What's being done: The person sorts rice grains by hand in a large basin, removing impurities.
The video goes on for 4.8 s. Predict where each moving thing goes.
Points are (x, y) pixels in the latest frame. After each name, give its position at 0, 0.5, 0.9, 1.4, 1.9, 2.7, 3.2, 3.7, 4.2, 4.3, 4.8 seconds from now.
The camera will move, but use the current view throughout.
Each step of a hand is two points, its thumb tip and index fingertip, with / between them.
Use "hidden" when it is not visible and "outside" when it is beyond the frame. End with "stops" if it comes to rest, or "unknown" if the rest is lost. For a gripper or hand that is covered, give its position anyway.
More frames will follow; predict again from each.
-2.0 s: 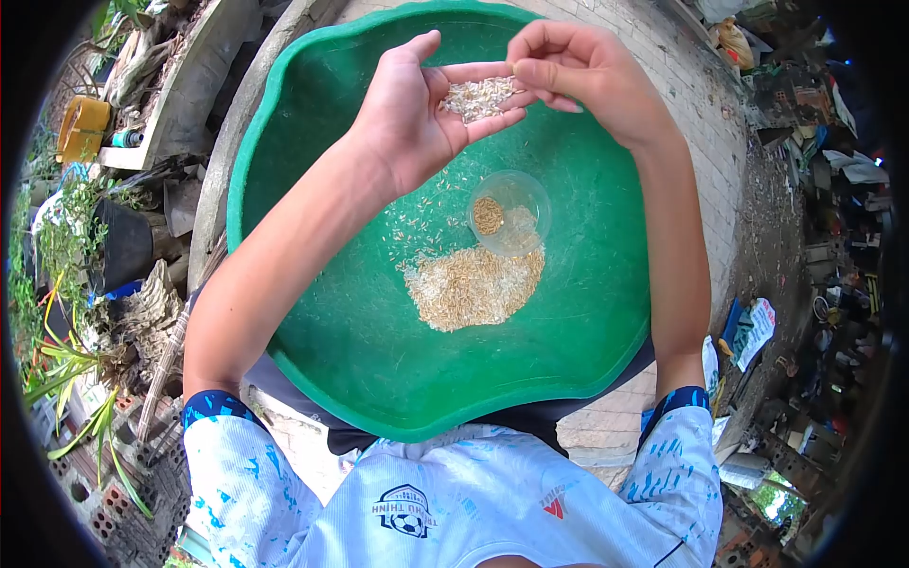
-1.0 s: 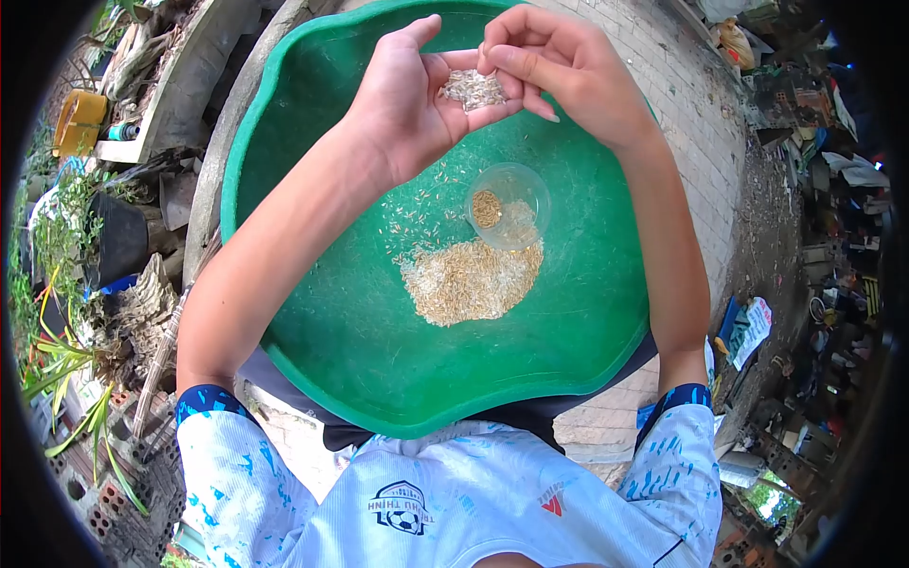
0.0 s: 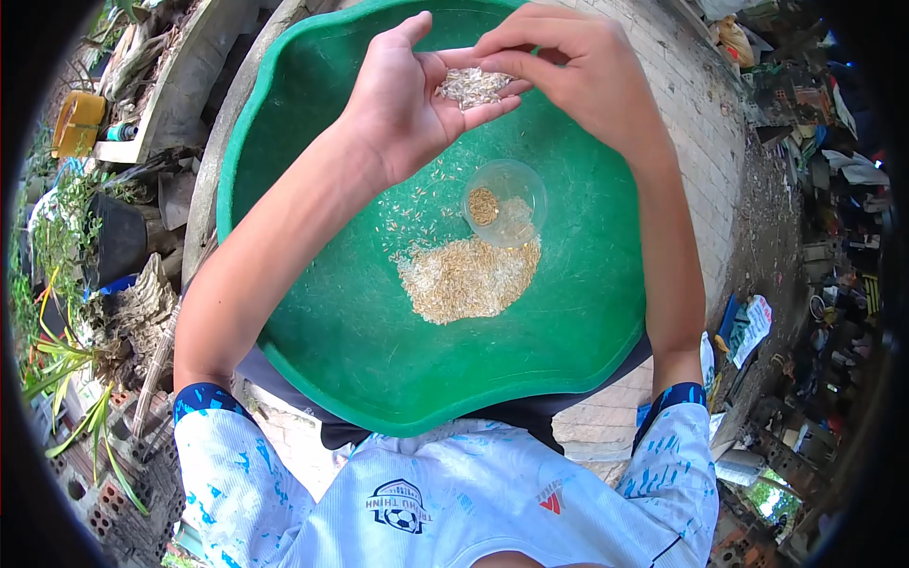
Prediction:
right hand: (496, 69)/(489, 55) (471, 80)/(468, 69) (465, 83)/(453, 71) (488, 96)/(484, 81) (521, 80)/(511, 67) (492, 67)/(491, 57) (493, 84)/(487, 70) (484, 74)/(481, 59) (521, 47)/(512, 42) (534, 56)/(520, 46) (480, 83)/(478, 67)

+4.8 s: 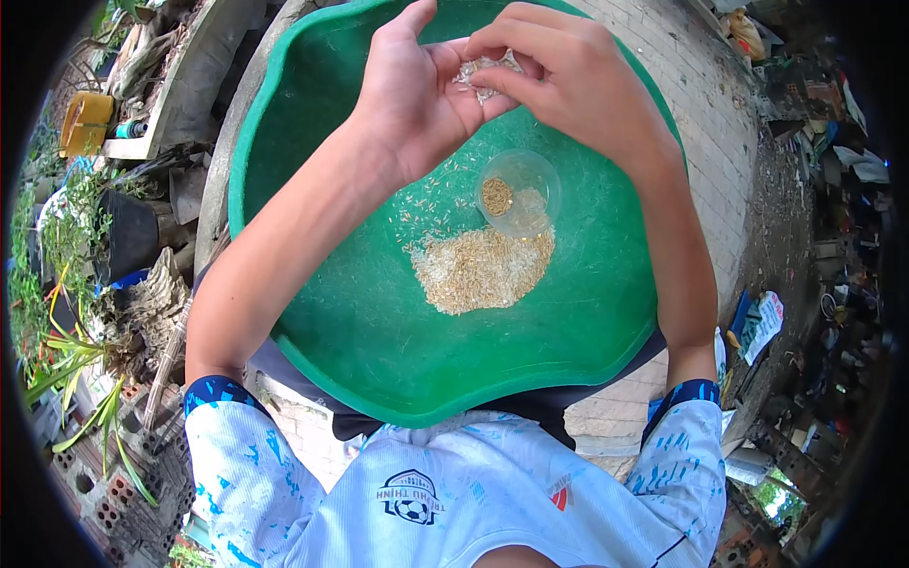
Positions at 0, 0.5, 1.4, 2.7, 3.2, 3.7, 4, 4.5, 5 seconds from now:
handful of white rice grains: (486, 72) (477, 73) (483, 56) (466, 69) (484, 65) (491, 66) (491, 70) (496, 66) (470, 66)
left hand: (436, 6)/(511, 42) outside/(513, 35) outside/(514, 30) outside/(503, 32) outside/(511, 32) outside/(523, 35) outside/(526, 39) outside/(523, 37) outside/(520, 26)
right hand: (492, 72)/(489, 56) (491, 52)/(491, 35) (545, 122)/(547, 118) (479, 56)/(478, 40) (517, 20)/(503, 20) (543, 31)/(527, 26) (521, 25)/(513, 25) (536, 39)/(526, 37) (501, 70)/(490, 62)

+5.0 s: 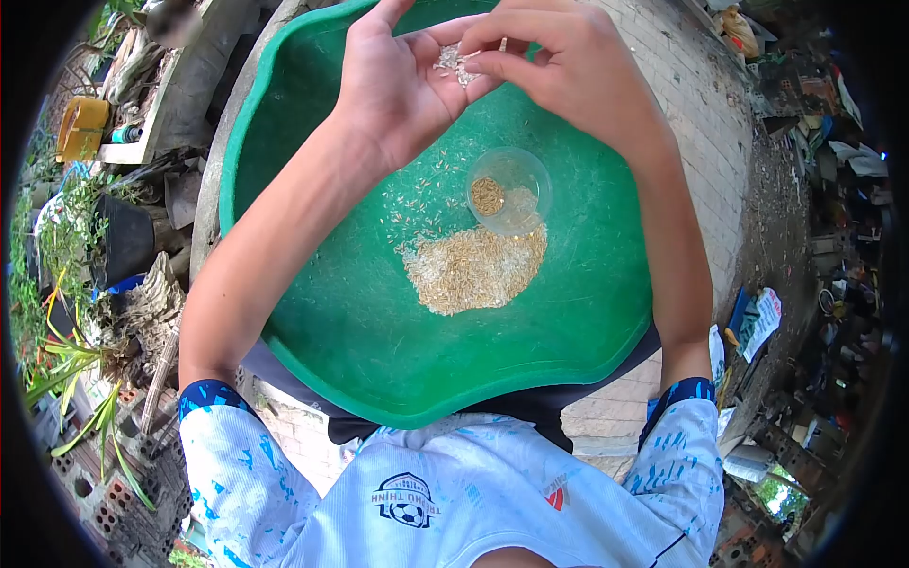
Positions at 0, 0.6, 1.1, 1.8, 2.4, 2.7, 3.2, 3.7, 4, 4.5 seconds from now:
handful of white rice grains: (454, 64) (459, 59) (452, 68) (461, 59) (465, 56) (460, 55) (461, 56) (460, 47) (452, 45) (452, 58)
left hand: outside/(504, 23) outside/(496, 21) outside/(489, 27) outside/(482, 26) outside/(488, 25) outside/(495, 23) outside/(492, 16) outside/(485, 6) outside/(487, 3) outside/(491, 19)
right hand: (484, 65)/(474, 58) (483, 44)/(471, 25) (487, 67)/(453, 48) (487, 39)/(477, 27) (499, 49)/(489, 42) (495, 76)/(490, 66) (476, 34)/(472, 23) (474, 27)/(458, 9) (476, 34)/(458, 19) (475, 47)/(471, 34)

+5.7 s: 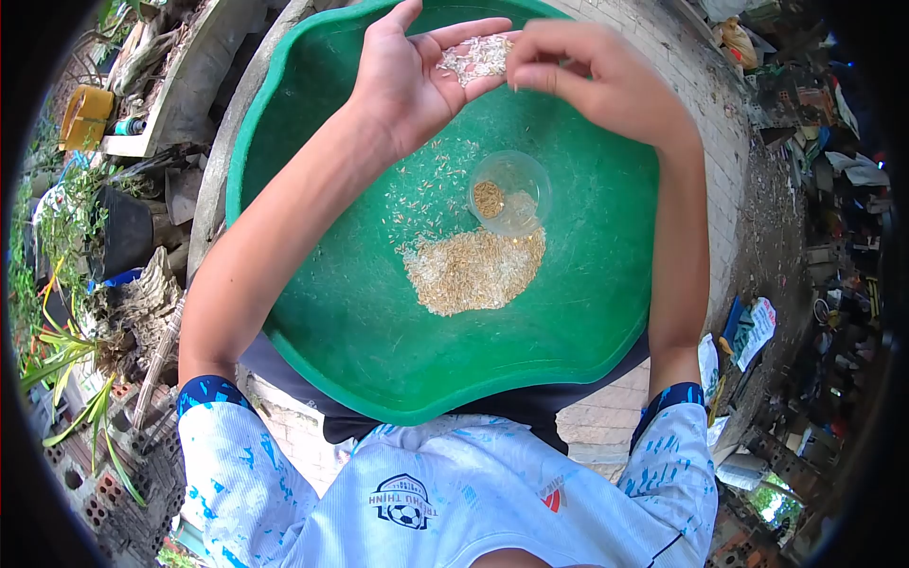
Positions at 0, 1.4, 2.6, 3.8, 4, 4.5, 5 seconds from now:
right hand: (525, 75)/(515, 63) (531, 47)/(518, 50) (504, 167)/(540, 170) (507, 43)/(506, 38) (515, 30)/(507, 32) (522, 27)/(510, 23) (531, 45)/(523, 32)

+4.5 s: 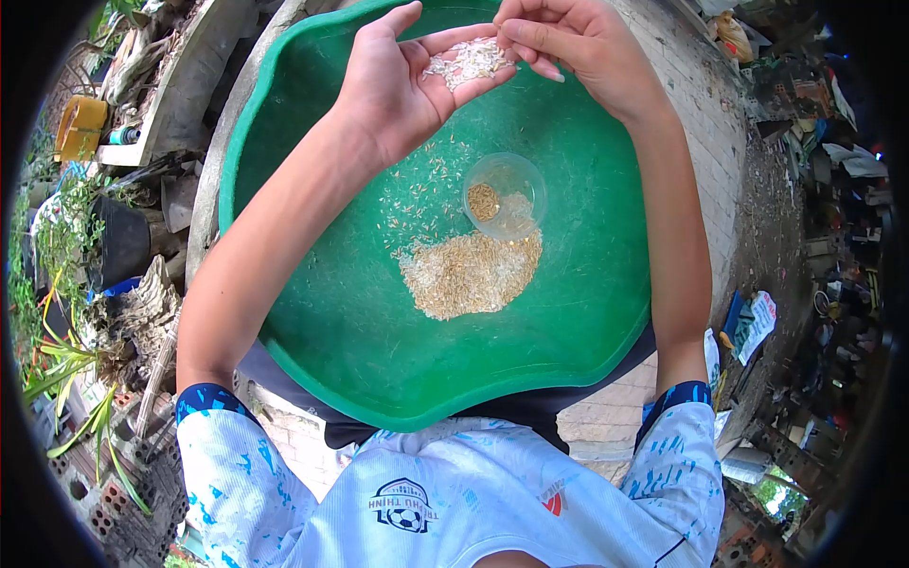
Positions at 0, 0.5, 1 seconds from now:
right hand: (512, 27)/(500, 23) (521, 45)/(512, 32) (519, 51)/(509, 41)

